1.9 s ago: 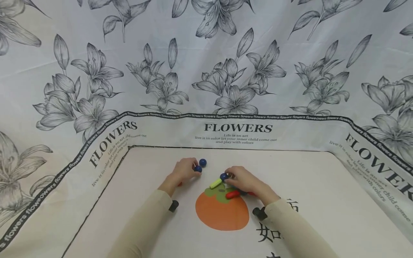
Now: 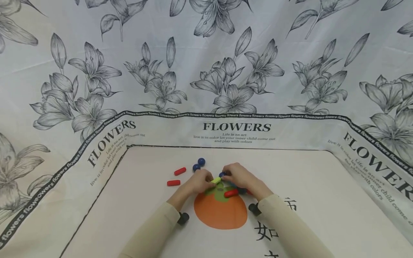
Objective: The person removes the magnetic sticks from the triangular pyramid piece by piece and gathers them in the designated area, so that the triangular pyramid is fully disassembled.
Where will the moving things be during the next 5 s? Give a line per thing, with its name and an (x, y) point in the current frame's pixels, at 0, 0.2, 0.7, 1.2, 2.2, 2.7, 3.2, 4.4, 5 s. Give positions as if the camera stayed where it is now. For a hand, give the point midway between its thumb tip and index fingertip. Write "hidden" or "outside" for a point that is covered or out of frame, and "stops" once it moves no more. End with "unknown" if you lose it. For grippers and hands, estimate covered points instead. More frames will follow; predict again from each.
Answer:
yellow-green magnetic stick: (216, 181) (216, 181) (199, 186) (172, 194) (165, 192) stops
dark blue magnetic ball: (222, 175) (222, 176) (222, 176) (223, 175) (223, 176) (220, 180) (219, 187) (217, 172) (217, 167)
red magnetic stick: (231, 193) (231, 193) (231, 193) (231, 193) (231, 193) (233, 196) (235, 200) stops
left hand: (221, 183) (221, 184) (204, 189) (178, 195) (175, 181) (213, 184) (228, 188) (225, 171) (223, 165)
right hand: (228, 178) (228, 178) (228, 177) (228, 177) (234, 178) (232, 183) (232, 189) stops

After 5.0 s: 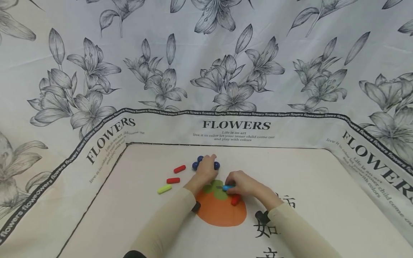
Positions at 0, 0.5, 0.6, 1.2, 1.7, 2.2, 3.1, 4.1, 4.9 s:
light blue magnetic stick: (228, 188) (230, 188) (230, 188) (231, 188) (231, 188) (225, 187) (184, 190) hidden (179, 192)
red magnetic stick: (236, 200) (237, 198) (237, 198) (236, 197) (236, 199) (236, 197) (235, 196) (233, 194) (233, 191)
left hand: (223, 164) (225, 177) (227, 182) (235, 189) (234, 190) (229, 189) (189, 193) (205, 194) (237, 193)
right hand: (231, 189) (241, 183) (243, 183) (245, 188) stops

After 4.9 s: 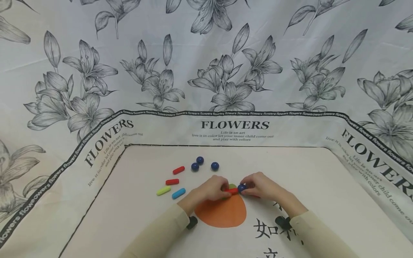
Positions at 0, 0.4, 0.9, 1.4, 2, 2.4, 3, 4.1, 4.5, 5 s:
red magnetic stick: (232, 191) (232, 191) (228, 187) (197, 175) (165, 169) stops
red magnetic stick: (254, 196) (254, 197) (254, 197) (254, 197) (254, 197) (254, 196) (254, 196) (235, 191) (233, 186) (232, 187)
left hand: (236, 193) (236, 192) (233, 190) (203, 179) (171, 171) (172, 174) (171, 171) (236, 194) (239, 190) (238, 189)

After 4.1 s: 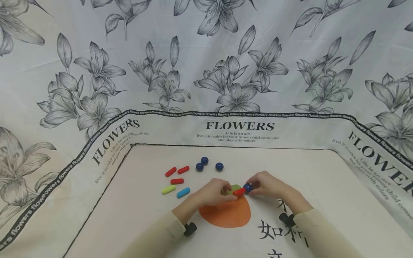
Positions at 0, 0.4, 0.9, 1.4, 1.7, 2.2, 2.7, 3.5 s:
red magnetic stick: (239, 192) (238, 187) (236, 187) (236, 187) (233, 184) (223, 181) (191, 166) (165, 167)
left hand: (240, 195) (243, 191) (243, 190) (242, 191) (239, 186) (230, 184) (199, 170) (172, 168)

